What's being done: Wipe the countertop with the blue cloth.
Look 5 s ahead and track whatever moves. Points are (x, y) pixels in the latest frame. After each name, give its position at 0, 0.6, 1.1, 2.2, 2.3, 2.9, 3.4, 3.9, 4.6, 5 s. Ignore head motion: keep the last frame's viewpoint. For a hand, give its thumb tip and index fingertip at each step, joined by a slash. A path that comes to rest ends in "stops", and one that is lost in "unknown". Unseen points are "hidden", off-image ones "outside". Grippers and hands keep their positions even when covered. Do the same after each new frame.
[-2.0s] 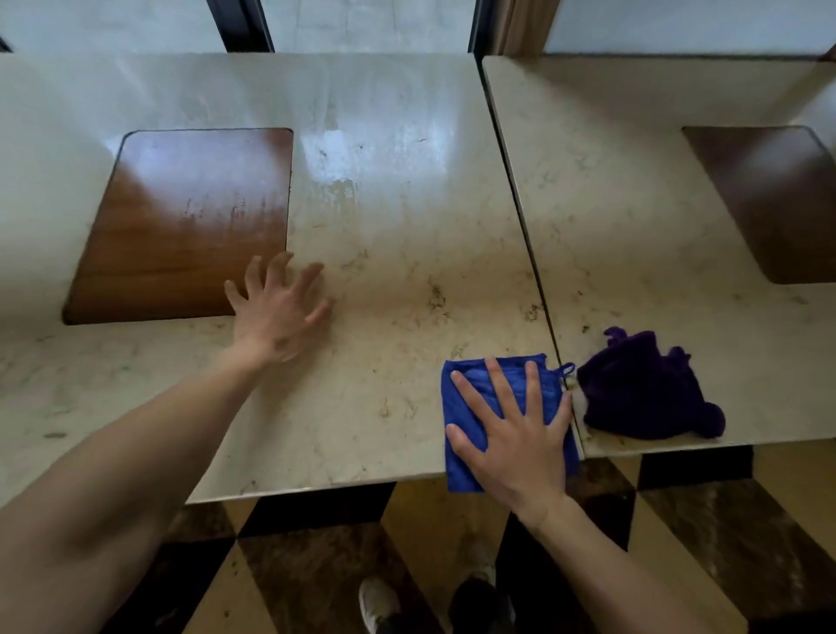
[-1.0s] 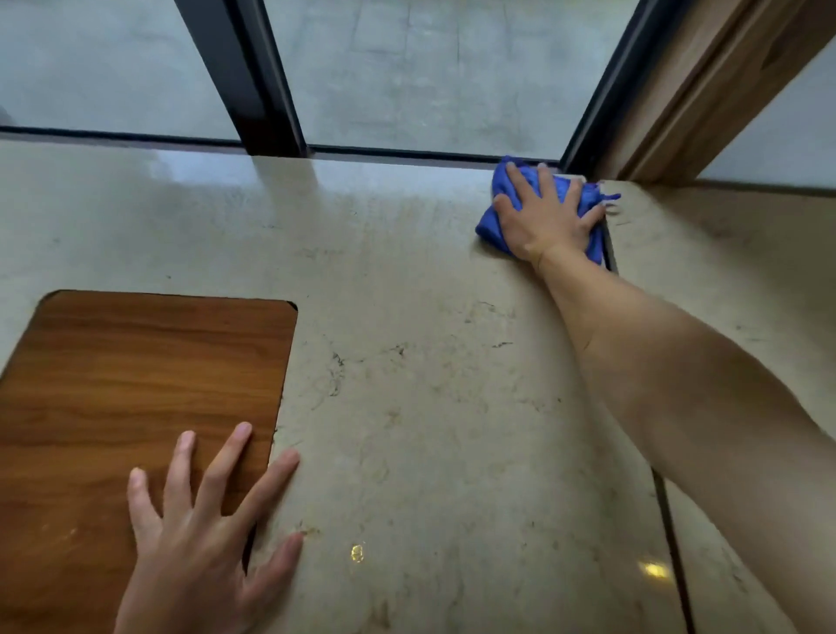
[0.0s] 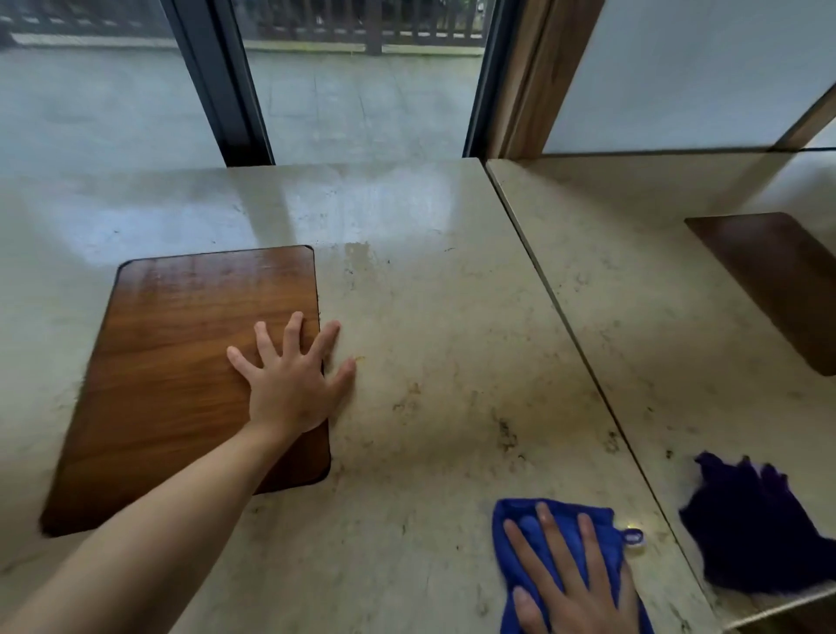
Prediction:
blue cloth: (567, 578) (429, 284) (356, 180) outside (347, 626) (326, 291) (286, 186) (243, 455) (192, 394) (236, 198)
left hand: (354, 361)/(335, 324) (352, 369)/(335, 332) (352, 375)/(332, 330) (130, 352)/(118, 318) (114, 352)/(104, 321) (113, 366)/(105, 336) (118, 366)/(111, 332) (118, 356)/(111, 324) (1, 357)/(17, 319) (9, 369)/(25, 330)
right hand: (514, 574)/(508, 514) (397, 264)/(396, 237) (328, 176)/(323, 162) outside/(333, 589) outside/(296, 552) (294, 268)/(295, 247) (254, 179)/(249, 166) (198, 446)/(200, 398) (158, 356)/(182, 319) (205, 179)/(218, 163)

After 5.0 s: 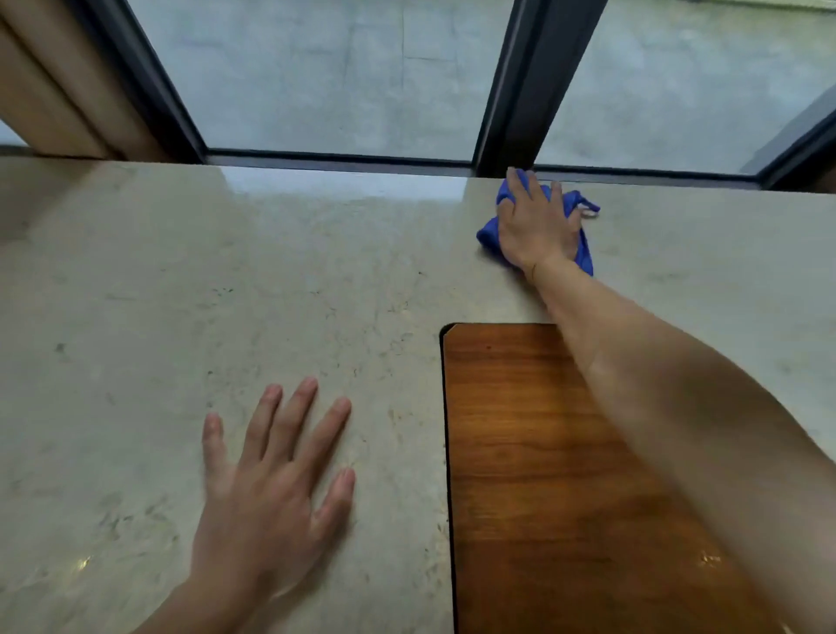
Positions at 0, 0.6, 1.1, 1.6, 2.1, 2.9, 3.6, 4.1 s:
blue cloth: (538, 226) (522, 409) outside (510, 588) (447, 199) outside outside (354, 204)
left hand: (340, 474)/(335, 407) (342, 461)/(337, 393) (297, 515)/(294, 459) (264, 415)/(267, 348) (271, 419)/(271, 354) (245, 475)/(245, 404) (86, 469)/(91, 404) (93, 465)/(101, 391)
right hand: (511, 199)/(517, 172) (477, 399)/(471, 347) outside (464, 514)/(484, 449) (415, 177)/(414, 151) outside outside/(267, 591) (306, 182)/(311, 155)

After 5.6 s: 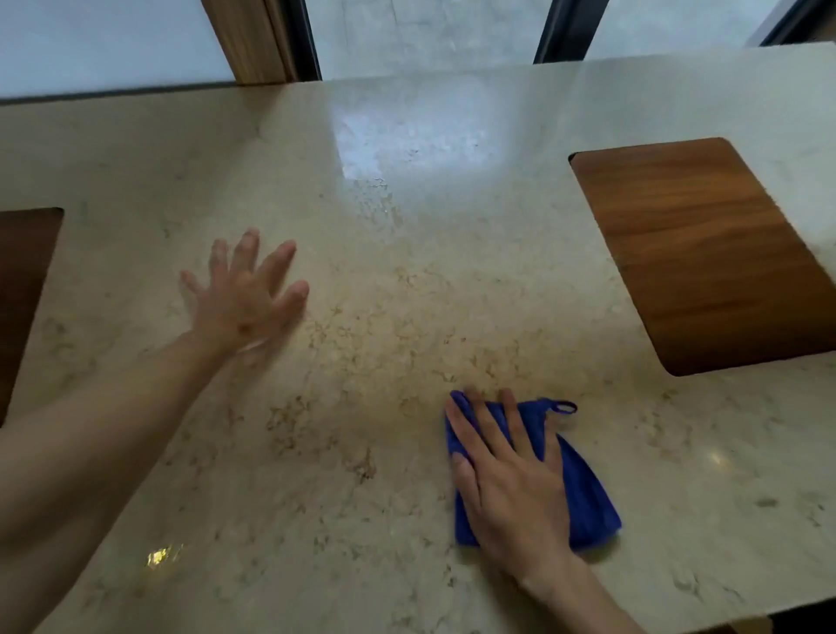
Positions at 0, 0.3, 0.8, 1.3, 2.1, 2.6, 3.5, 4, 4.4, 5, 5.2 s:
blue cloth: (526, 473) (474, 247) (411, 97) (416, 266) (433, 458) (378, 128) (370, 514) (305, 627) (296, 302) (254, 127) (216, 189)
left hand: (304, 283)/(288, 244) (304, 282)/(289, 241) (306, 289)/(291, 242) (301, 273)/(285, 233) (304, 276)/(290, 235) (310, 286)/(292, 239) (227, 319)/(229, 293) (120, 290)/(114, 257) (108, 291)/(110, 254) stops
right hand: (457, 440)/(457, 389) (428, 231)/(424, 201) (373, 85)/(369, 68) (368, 254)/(360, 222) (383, 415)/(398, 373) (337, 110)/(337, 89) (317, 491)/(318, 436) (256, 567)/(278, 504) (250, 264)/(259, 232) (198, 118)/(201, 99) (159, 190)/(156, 170)

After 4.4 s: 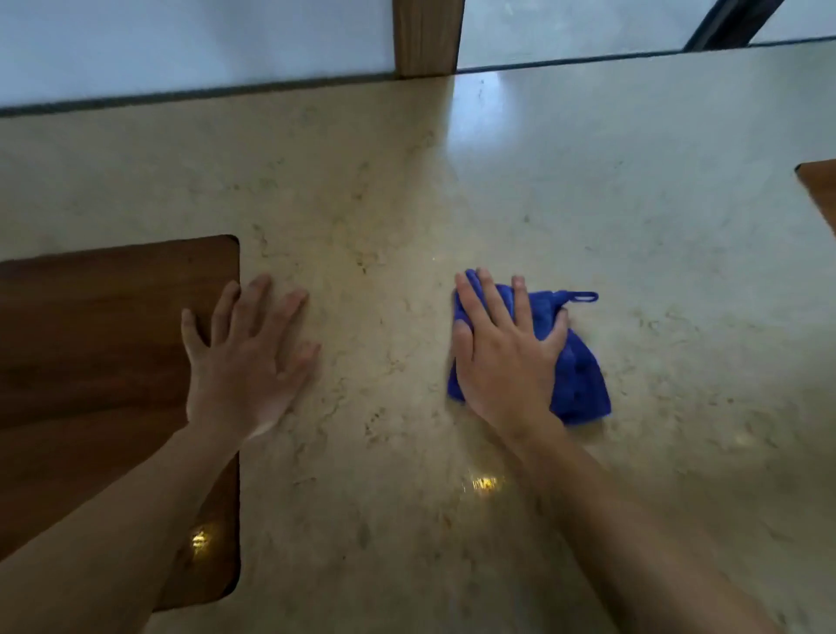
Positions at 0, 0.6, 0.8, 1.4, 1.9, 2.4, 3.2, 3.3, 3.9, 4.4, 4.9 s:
blue cloth: (526, 353) (426, 131) (406, 212) outside (385, 527) (330, 117) (296, 534) outside outside (370, 228) (366, 389)
left hand: (312, 341)/(298, 292) (314, 341)/(299, 290) (313, 337)/(298, 288) (256, 374)/(245, 326) (180, 320)/(168, 269) (183, 318)/(167, 268) (165, 377)/(155, 329) (156, 438)/(147, 386) (135, 513)/(132, 444) (134, 519)/(132, 449) (135, 512)/(125, 445)
right hand: (468, 307)/(468, 267) (368, 121)/(362, 96) (348, 214)/(332, 188) outside (313, 494)/(320, 471) (282, 94)/(290, 98) (228, 562)/(217, 516) outside/(216, 629) outside (328, 203)/(328, 175) (312, 404)/(290, 367)

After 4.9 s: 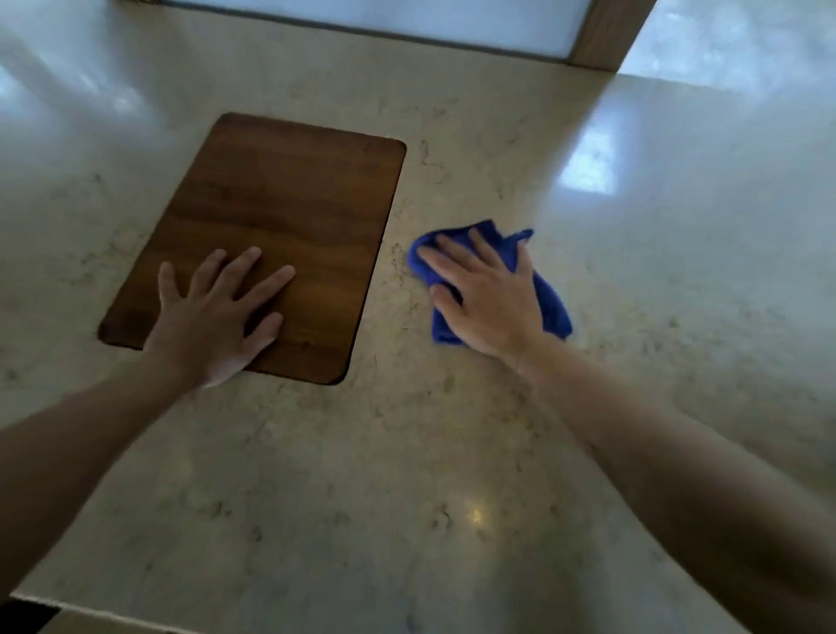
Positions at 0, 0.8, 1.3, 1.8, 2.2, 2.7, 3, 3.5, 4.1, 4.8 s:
blue cloth: (485, 285) outside outside outside hidden hidden hidden hidden hidden outside
left hand: (280, 313)/(283, 267) outside/(463, 633) outside outside unknown
right hand: (439, 280)/(427, 249) outside outside outside unknown

